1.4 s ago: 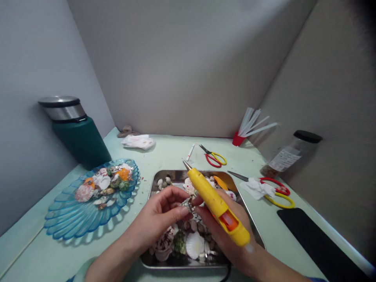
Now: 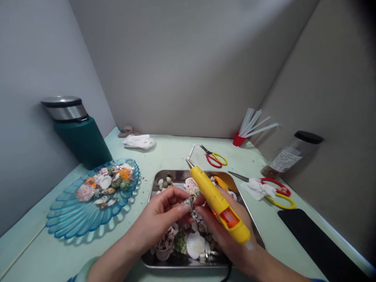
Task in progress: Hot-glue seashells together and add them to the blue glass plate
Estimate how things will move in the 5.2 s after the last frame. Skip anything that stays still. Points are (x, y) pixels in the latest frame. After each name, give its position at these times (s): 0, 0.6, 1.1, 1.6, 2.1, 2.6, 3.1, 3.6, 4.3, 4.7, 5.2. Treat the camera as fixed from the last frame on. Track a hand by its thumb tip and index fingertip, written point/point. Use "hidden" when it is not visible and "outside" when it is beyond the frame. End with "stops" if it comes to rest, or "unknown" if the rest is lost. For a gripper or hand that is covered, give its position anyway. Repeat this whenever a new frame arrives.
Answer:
yellow hot glue gun: (219, 204) (216, 206) (216, 198) (222, 196) (221, 197) (216, 198) (213, 200) (211, 204) (209, 210) (209, 213) (208, 213)
grey speckled shell cluster: (192, 204) (191, 207) (193, 203) (161, 188) (106, 169) hidden hidden (117, 185) stops
left hand: (192, 205)/(190, 200) (192, 207)/(191, 200) (191, 204)/(192, 200) (166, 188)/(170, 179) (115, 168)/(113, 167) (128, 171)/(125, 175) (128, 187)/(117, 187) (112, 197)/(108, 198) (101, 203)/(104, 197) (92, 198)/(93, 194) (96, 187)/(99, 180)
right hand: (201, 209)/(200, 200) (201, 210)/(198, 202) (200, 204)/(200, 197) (206, 200)/(205, 195) (204, 205)/(205, 192) (201, 206)/(204, 192) (202, 211)/(201, 195) (203, 212)/(201, 197) (204, 217)/(199, 200) (203, 217)/(197, 203) (202, 217)/(196, 203)

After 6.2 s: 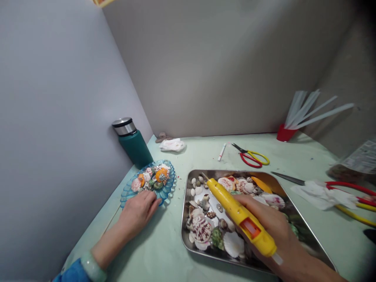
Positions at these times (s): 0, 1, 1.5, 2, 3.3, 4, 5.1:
yellow hot glue gun: (239, 215) (237, 222) (236, 224) (235, 227) (231, 230) (231, 232) (231, 234)
left hand: (159, 200)/(153, 207) (154, 198)/(152, 197) (154, 178)/(152, 177) (154, 199)/(151, 195) (163, 177)/(163, 171) (148, 199)/(144, 203) (141, 193)/(141, 192)
right hand: (237, 218)/(226, 203) (234, 223)/(226, 212) (234, 225)/(227, 215) (231, 227)/(226, 217) (229, 232)/(225, 223) stops

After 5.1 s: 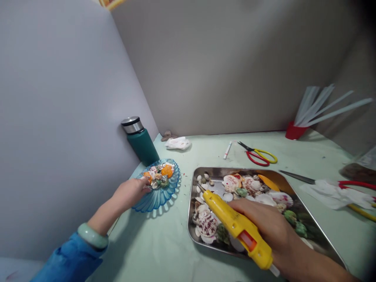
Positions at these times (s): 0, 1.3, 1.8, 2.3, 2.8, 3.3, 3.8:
left hand: (148, 189)/(148, 188) (148, 186)/(148, 181) (148, 193)/(144, 195) (151, 176)/(150, 179) (147, 180)/(146, 179) (153, 183)/(150, 181) (140, 192)/(139, 193)

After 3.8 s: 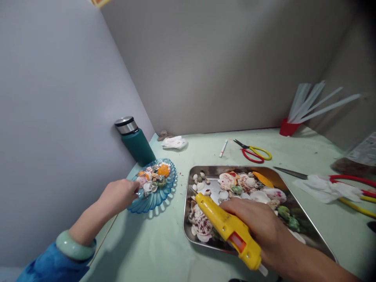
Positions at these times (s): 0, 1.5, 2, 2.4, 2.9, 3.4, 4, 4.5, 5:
left hand: (136, 193)/(135, 194) (143, 186)/(142, 188) (146, 190)/(144, 192) (149, 190)/(143, 191) (146, 191)/(142, 191) (137, 188)/(135, 190) (145, 176)/(143, 178) (165, 185)/(164, 189) (157, 191)/(162, 191)

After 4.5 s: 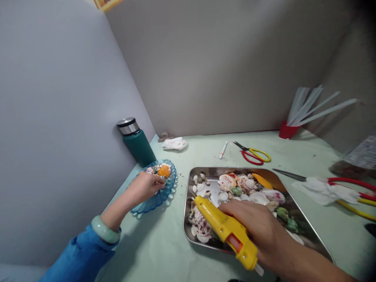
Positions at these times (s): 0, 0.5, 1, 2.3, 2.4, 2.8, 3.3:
yellow hot glue gun: (226, 230) (226, 232) (226, 231) (229, 213) (228, 212) (230, 210) (239, 189)
left hand: (166, 185)/(164, 189) (158, 191)/(163, 191) (162, 190)/(160, 197) unknown
right hand: (226, 228)/(221, 216) (227, 231)/(222, 219) (225, 232)/(220, 218) (233, 222)/(226, 209) (233, 222)/(226, 209) (238, 220)/(228, 206) (231, 205)/(232, 199)

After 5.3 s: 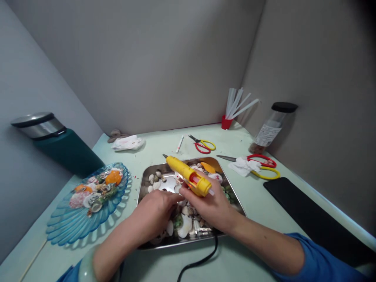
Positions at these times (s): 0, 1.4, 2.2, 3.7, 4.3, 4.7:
yellow hot glue gun: (188, 175) (187, 176) (188, 175) (192, 171) (200, 163) (196, 166)
right hand: (182, 189)/(182, 183) (182, 190)/(182, 185) (183, 190)/(182, 185) (184, 185)/(184, 180) (188, 176)/(190, 174) (184, 180)/(184, 174)

